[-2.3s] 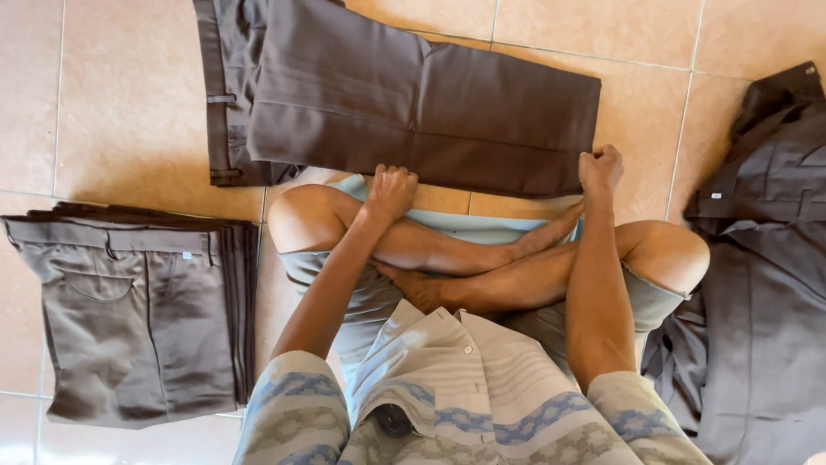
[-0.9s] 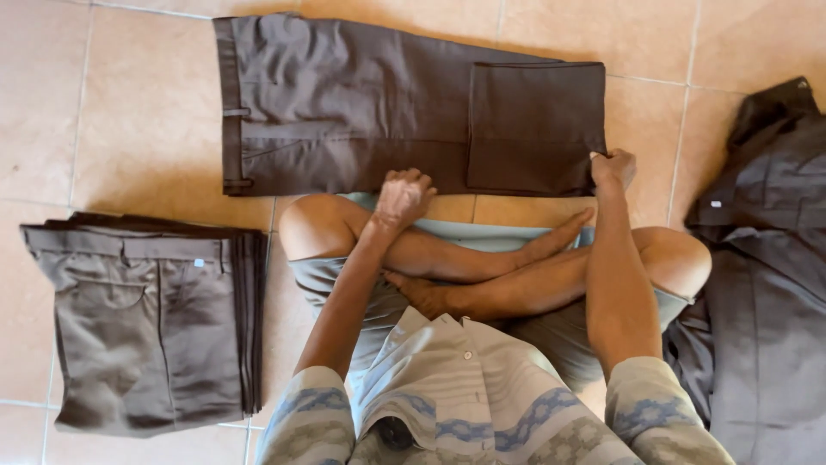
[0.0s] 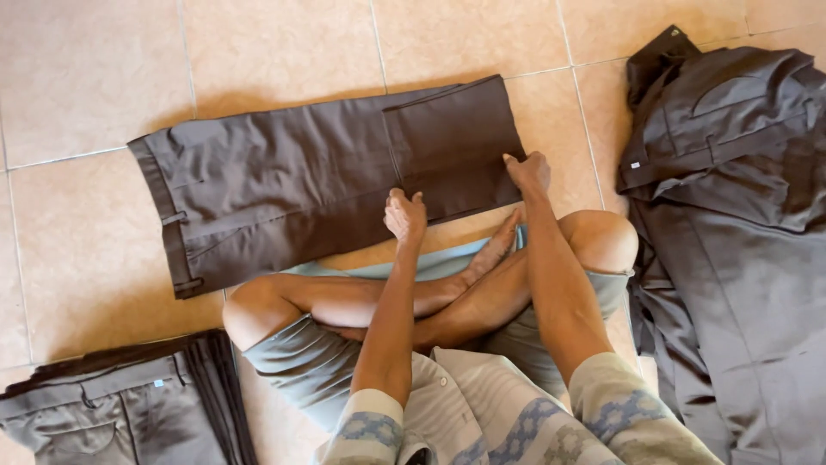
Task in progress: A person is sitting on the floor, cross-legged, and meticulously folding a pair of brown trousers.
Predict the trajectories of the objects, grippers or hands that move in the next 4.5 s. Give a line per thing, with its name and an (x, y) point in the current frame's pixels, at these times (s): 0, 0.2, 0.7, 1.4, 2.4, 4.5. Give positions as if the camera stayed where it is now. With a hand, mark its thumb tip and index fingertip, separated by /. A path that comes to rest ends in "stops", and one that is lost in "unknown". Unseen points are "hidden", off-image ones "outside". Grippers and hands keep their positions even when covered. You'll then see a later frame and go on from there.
brown trousers: (329, 181) (324, 178) (321, 183) (324, 175) (319, 173) (256, 184)
left hand: (419, 194)/(403, 194) (385, 195)/(376, 194) (352, 206)/(347, 207) (360, 211)/(355, 213) (361, 220)/(356, 186) (371, 226)/(365, 212)
right hand: (509, 157)/(526, 161) (497, 151)/(518, 159) (477, 163)/(492, 163) (487, 161)/(503, 162) (455, 128)/(469, 102) (324, 157)/(325, 151)

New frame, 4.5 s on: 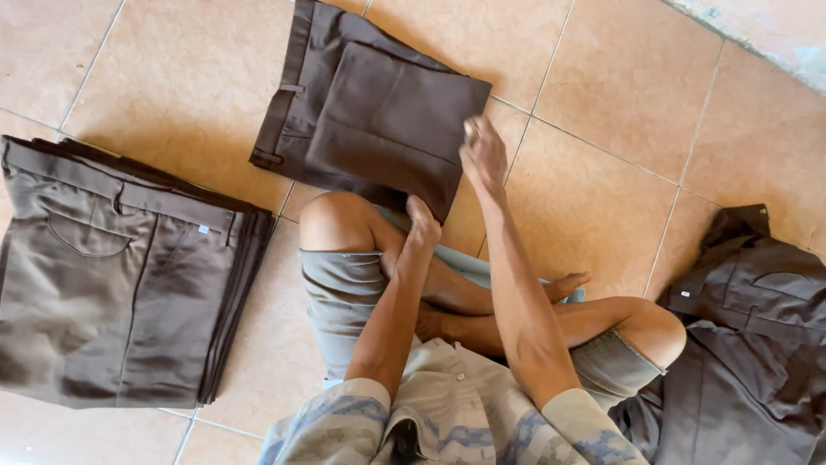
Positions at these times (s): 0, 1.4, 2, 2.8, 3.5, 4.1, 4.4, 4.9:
brown trousers: (372, 114) (457, 150) (449, 149) (449, 149) (449, 149) (446, 147) (462, 148) (482, 160)
left hand: (434, 213)/(437, 198) (388, 159)/(377, 157) (378, 162)/(367, 129) (409, 164)/(393, 136) (407, 162)/(389, 135) (380, 171)/(347, 158) (395, 170)/(387, 151) (488, 253)/(476, 246)
right hand: (465, 134)/(469, 130) (519, 206)/(533, 218) (465, 197)/(502, 167) (474, 145)/(500, 118) (482, 195)/(511, 174) (478, 199)/(503, 181) (464, 169)/(483, 175) (456, 169)/(469, 169)

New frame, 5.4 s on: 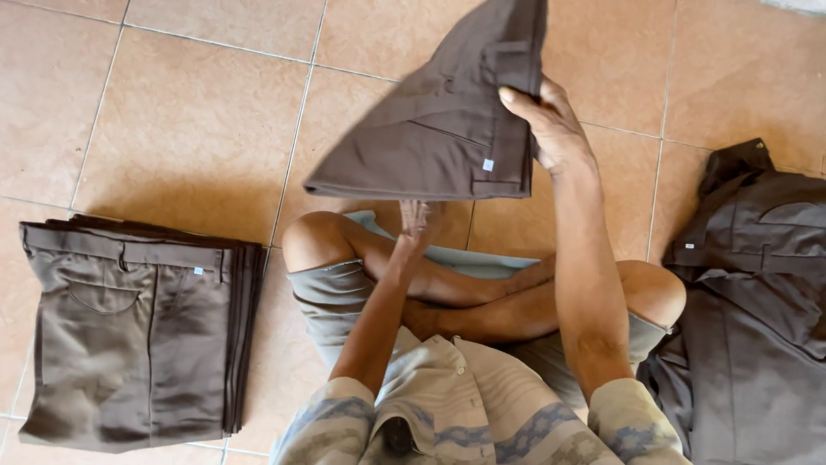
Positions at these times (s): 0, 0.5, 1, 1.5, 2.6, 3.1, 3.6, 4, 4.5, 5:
brown trousers: (445, 116) (439, 151) (442, 149) (439, 151) (466, 144) (488, 158) (488, 157) (487, 154) (490, 155) (444, 136)
left hand: (443, 199)/(439, 170) (446, 248)/(443, 232) (413, 230)/(407, 192) (412, 231)/(407, 192) (400, 194)/(375, 185) (489, 244)/(469, 249) (390, 168)/(383, 178) (384, 171)/(383, 176) (456, 224)/(426, 219) (375, 156)/(353, 142)
right hand: (498, 95)/(500, 74) (498, 194)/(512, 201) (497, 171)/(515, 171) (504, 165)/(511, 159) (523, 177)/(548, 160) (523, 205)/(531, 179) (487, 274)/(491, 257) (490, 277)/(488, 266) (479, 266)/(487, 257) (492, 231)/(496, 228)

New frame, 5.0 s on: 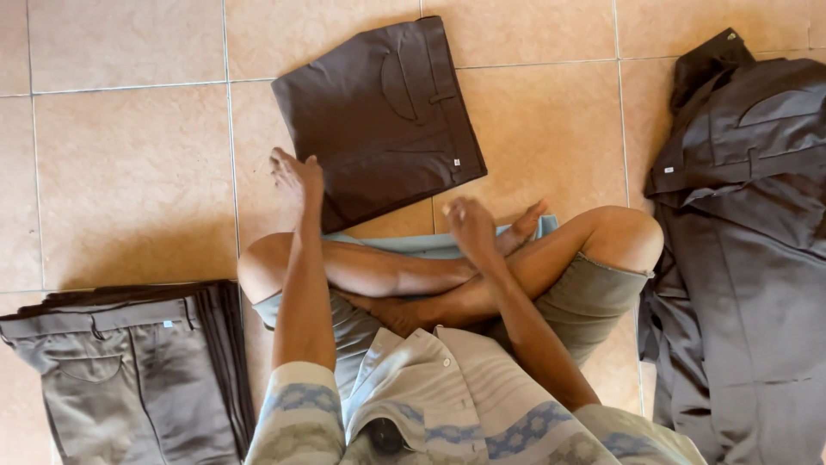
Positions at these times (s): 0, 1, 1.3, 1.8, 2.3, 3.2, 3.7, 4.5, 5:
brown trousers: (378, 121) (382, 136) (382, 139) (386, 142) stops
left hand: (313, 163)/(286, 155) (377, 186)/(323, 153) (378, 189)/(324, 157) (387, 191)/(332, 161) (378, 169)/(327, 147) (382, 175)/(348, 145) (427, 200)/(396, 169) stops
right hand: (450, 208)/(454, 203) (463, 191)/(471, 192) (454, 186)/(467, 185) (416, 188)/(438, 153) (414, 191)/(436, 156) (418, 192)/(439, 159) (454, 180)/(470, 166) (466, 174)/(473, 181) (472, 178)/(476, 177)

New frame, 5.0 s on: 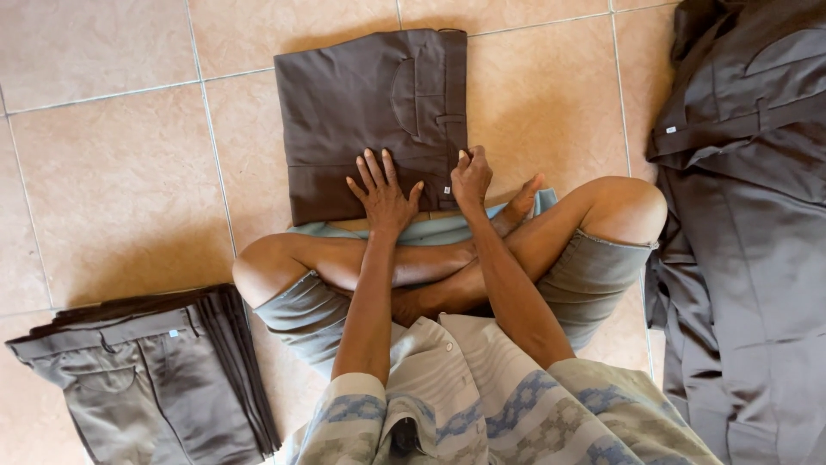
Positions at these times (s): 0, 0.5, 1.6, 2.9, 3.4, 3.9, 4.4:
left hand: (422, 183)/(385, 151) (423, 182)/(384, 150) (343, 127)/(304, 111) (324, 169)/(286, 161) (369, 167)/(320, 142) stops
right hand: (465, 153)/(468, 152) (432, 156)/(454, 128) (417, 151)/(437, 110) (458, 154)/(474, 146) (418, 161)/(436, 126) (446, 146)/(443, 142) (418, 153)/(434, 116)

